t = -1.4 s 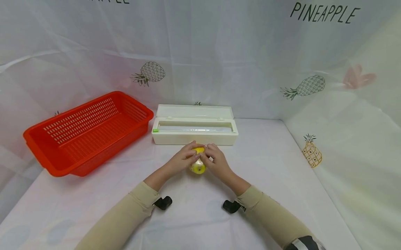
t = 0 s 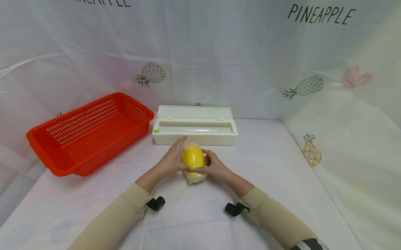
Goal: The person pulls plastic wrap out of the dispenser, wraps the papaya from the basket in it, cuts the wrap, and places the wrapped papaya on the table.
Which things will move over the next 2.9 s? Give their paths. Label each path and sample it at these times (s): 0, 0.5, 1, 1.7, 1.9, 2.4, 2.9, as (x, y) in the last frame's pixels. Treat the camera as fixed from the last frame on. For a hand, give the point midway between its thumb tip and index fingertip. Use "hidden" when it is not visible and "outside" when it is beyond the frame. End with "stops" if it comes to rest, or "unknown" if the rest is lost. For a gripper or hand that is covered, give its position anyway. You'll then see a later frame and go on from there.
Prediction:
yellow papaya in plastic wrap: (194, 160) (190, 162) (186, 165) (187, 166) (191, 159) (195, 149) (195, 151)
left hand: (190, 154) (187, 159) (183, 166) (178, 155) (181, 151) (183, 147) (185, 151)
right hand: (197, 161) (192, 159) (187, 162) (191, 163) (196, 156) (205, 149) (207, 150)

